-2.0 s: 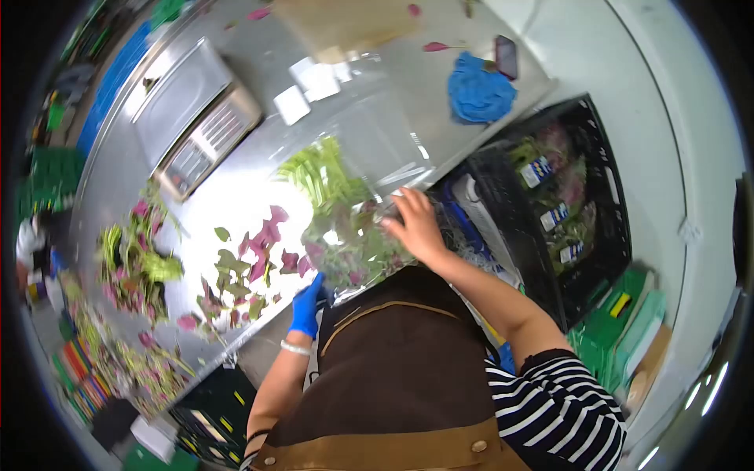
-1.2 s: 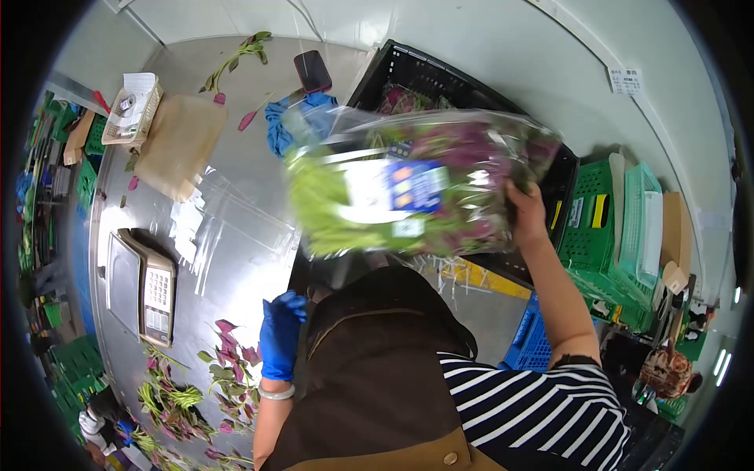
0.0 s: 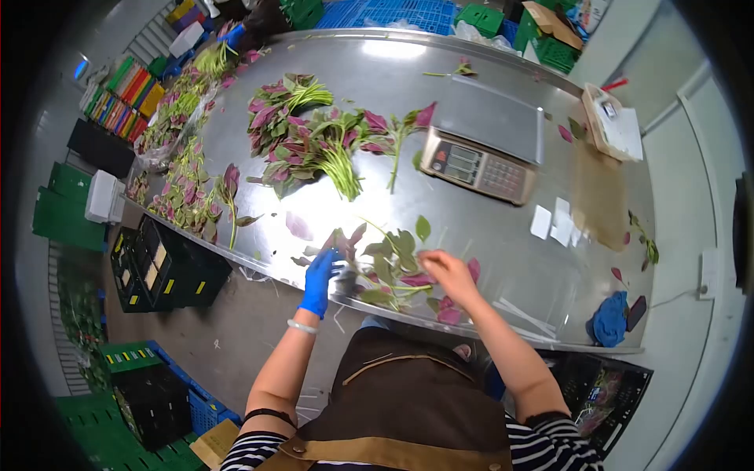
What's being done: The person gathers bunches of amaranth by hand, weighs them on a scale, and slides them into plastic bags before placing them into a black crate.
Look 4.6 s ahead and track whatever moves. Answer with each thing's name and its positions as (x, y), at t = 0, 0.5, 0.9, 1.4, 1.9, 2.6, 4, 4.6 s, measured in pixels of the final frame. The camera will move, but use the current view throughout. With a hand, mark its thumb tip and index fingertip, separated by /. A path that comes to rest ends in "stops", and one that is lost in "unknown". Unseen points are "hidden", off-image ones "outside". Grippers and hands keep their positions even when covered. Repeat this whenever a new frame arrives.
large amaranth bunch: (320, 153) (321, 150) (321, 145) (327, 154) (319, 155) (287, 159) (326, 182) (480, 45)
left hand: (330, 255)/(338, 251) (330, 180)/(334, 179) (342, 167)/(349, 167) (342, 189)/(341, 175) (310, 182)/(324, 176) (301, 177)/(310, 174) (335, 199)/(347, 203) (343, 185)/(349, 185)
right hand: (426, 264)/(423, 258) (351, 165)/(356, 163) (347, 157)/(348, 160) (354, 164)/(362, 162) (340, 172)/(341, 174) (373, 105)/(375, 111) (327, 211)/(331, 205) (458, 85)/(461, 86)

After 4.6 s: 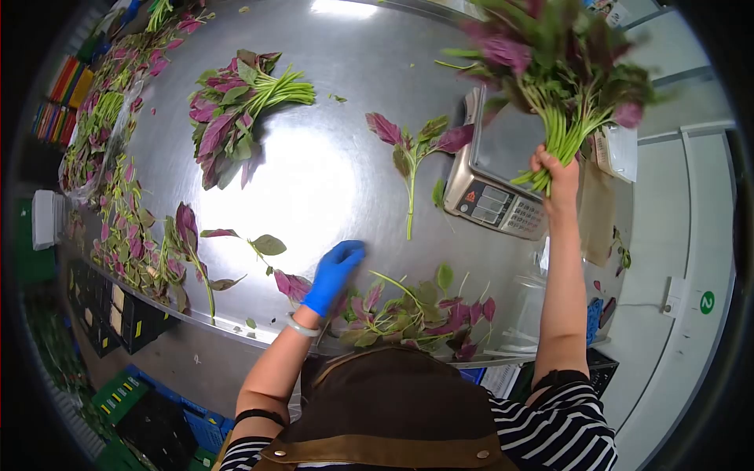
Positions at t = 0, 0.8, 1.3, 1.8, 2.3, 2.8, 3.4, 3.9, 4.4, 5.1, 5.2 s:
large amaranth bunch: (560, 82) (528, 132) stops
amaranth bunch: (239, 110) (239, 110) (239, 110) (235, 105) (298, 162) (322, 182) (323, 190) (342, 192) (346, 180) (330, 187) (326, 186)
single amaranth stem: (413, 155) (393, 166) (226, 234) (224, 185) hidden hidden hidden hidden hidden hidden hidden
left hand: (360, 252)/(364, 245) (406, 237)/(409, 237) (285, 238)/(284, 233) (284, 181)/(282, 168) (316, 208)/(324, 201) (326, 222)/(335, 218) (268, 257)/(287, 257) (367, 256)/(373, 250) (401, 233)/(406, 224) (366, 250)/(368, 240) (369, 246)/(378, 233)
right hand: (543, 154)/(540, 149) (419, 224)/(416, 221) (377, 284)/(364, 270) (285, 101)/(275, 78) (323, 223)/(327, 207) (396, 214)/(389, 217) (445, 211)/(439, 208) (372, 285)/(369, 277) (591, 151)/(579, 147) (453, 204)/(458, 197) (406, 218)/(414, 214)

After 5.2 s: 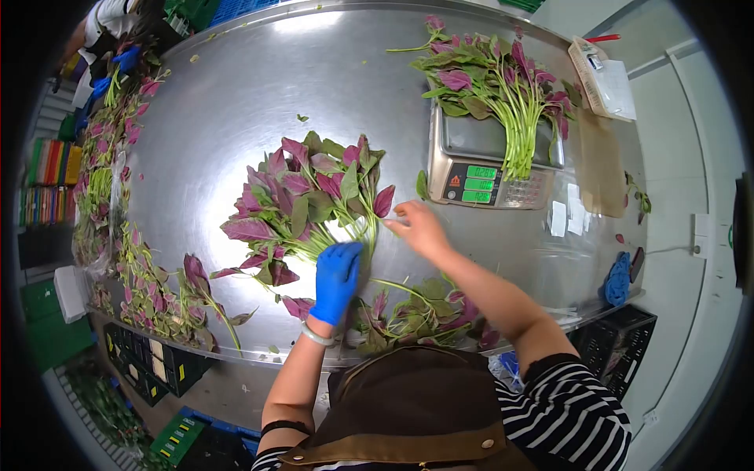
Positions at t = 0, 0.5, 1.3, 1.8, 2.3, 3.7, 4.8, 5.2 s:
amaranth bunch: (304, 210) (292, 212) (293, 209) (296, 208) (287, 212) (288, 218) stops
pile of loose amaranth leaves: (424, 318) (424, 318) (424, 318) (424, 318) (424, 318) (424, 318) (432, 312) (451, 319)
left hand: (355, 259)/(361, 245) (356, 255)/(357, 239) (353, 256)/(355, 243) (355, 258)/(358, 246) (356, 262)/(361, 248) (334, 273)/(337, 257) (418, 325)/(416, 301) (488, 328)/(492, 312)
right hand: (389, 221)/(398, 214) (414, 196)/(406, 199) (370, 239)/(378, 249) (366, 229)/(375, 234) (374, 222)/(376, 215) (403, 176)/(401, 172) (577, 217)/(590, 210) (591, 199)/(593, 199)

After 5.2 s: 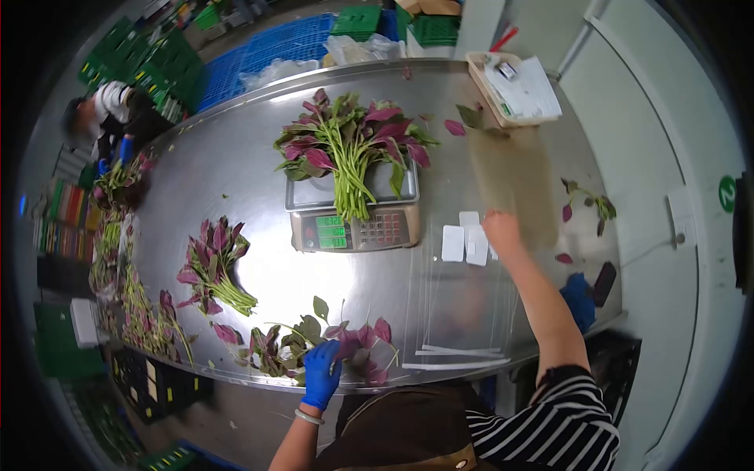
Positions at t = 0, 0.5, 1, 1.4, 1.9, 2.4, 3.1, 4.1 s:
large amaranth bunch: (351, 147) (351, 147) (348, 141) (448, 168) (483, 269) (475, 272) (493, 289) (475, 305)
translucent tan wrapping sheet: (515, 188) (464, 284) (484, 293) (484, 293) (484, 293) (484, 293) (497, 309) (464, 309)
left hand: (339, 360)/(336, 343) (315, 245)/(315, 232) (322, 131)/(319, 141) (444, 217)/(433, 196) (474, 284)/(467, 276) (424, 310)/(418, 300) (452, 305)/(450, 288) (440, 347)/(460, 329)
right hand: (489, 221)/(492, 221) (408, 228)/(408, 222) (340, 137)/(353, 132) (459, 226)/(457, 217) (496, 299)/(491, 297) (533, 296)/(534, 289) (495, 336)/(497, 334) (473, 316)/(458, 287)

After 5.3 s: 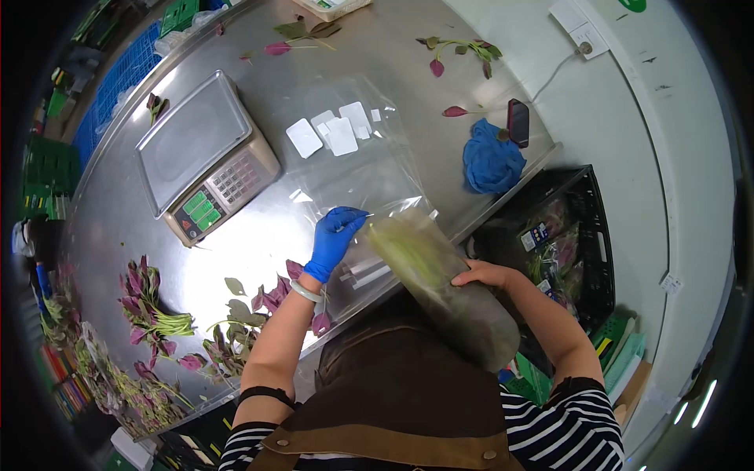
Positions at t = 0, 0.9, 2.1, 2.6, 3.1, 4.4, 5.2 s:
large amaranth bunch: (445, 288) (385, 246) (343, 311) (362, 348) hidden (378, 278) (380, 282)
translucent tan wrapping sheet: (445, 288) (384, 240) (351, 263) (374, 295) (487, 232) (351, 101) (351, 101)
clear plastic bag: (353, 171) (355, 189) (340, 324) (363, 373) (343, 384) (388, 294) (394, 305)
left hand: (360, 222)/(364, 214) (361, 242)/(351, 225) (250, 335)/(292, 354) (292, 380)/(342, 398) (285, 378)/(343, 405) (379, 358)/(391, 353) (384, 374)/(391, 368)
right hand: (452, 283)/(441, 269) (390, 226)/(385, 220) (408, 283)/(434, 301) (403, 397)/(422, 390) outside (467, 316)/(455, 315) (403, 385)/(400, 379)

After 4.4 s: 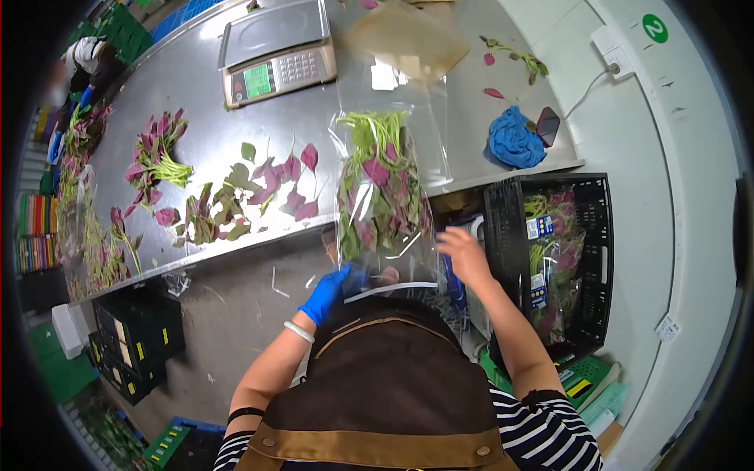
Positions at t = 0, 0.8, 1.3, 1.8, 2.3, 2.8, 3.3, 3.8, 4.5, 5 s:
large amaranth bunch: (379, 186) (385, 187) (381, 190) (386, 192) (377, 175) (371, 158) (409, 142) (643, 180) (548, 235) (506, 192)
clear plastic bag: (383, 200) (388, 206) (384, 206) (388, 211) (379, 179) (372, 160) (407, 146) (643, 177) (548, 235) (506, 192)
left hand: (346, 267)/(360, 271) (343, 284)/(353, 282) (334, 282)/(345, 283) (329, 269)/(345, 255) (319, 219)/(322, 234) (321, 218)/(318, 223) (314, 185)/(319, 161) (504, 167)/(506, 162) (413, 187)/(418, 191) (187, 214)/(194, 208)
right hand: (453, 254)/(440, 249) (358, 305)/(358, 294) (455, 336)/(455, 332) (425, 253)/(421, 244) (439, 211)/(438, 218) (401, 211)/(421, 185) (397, 186)/(397, 168) (570, 234)/(575, 192) (569, 228)/(578, 218) (280, 177)/(279, 172)

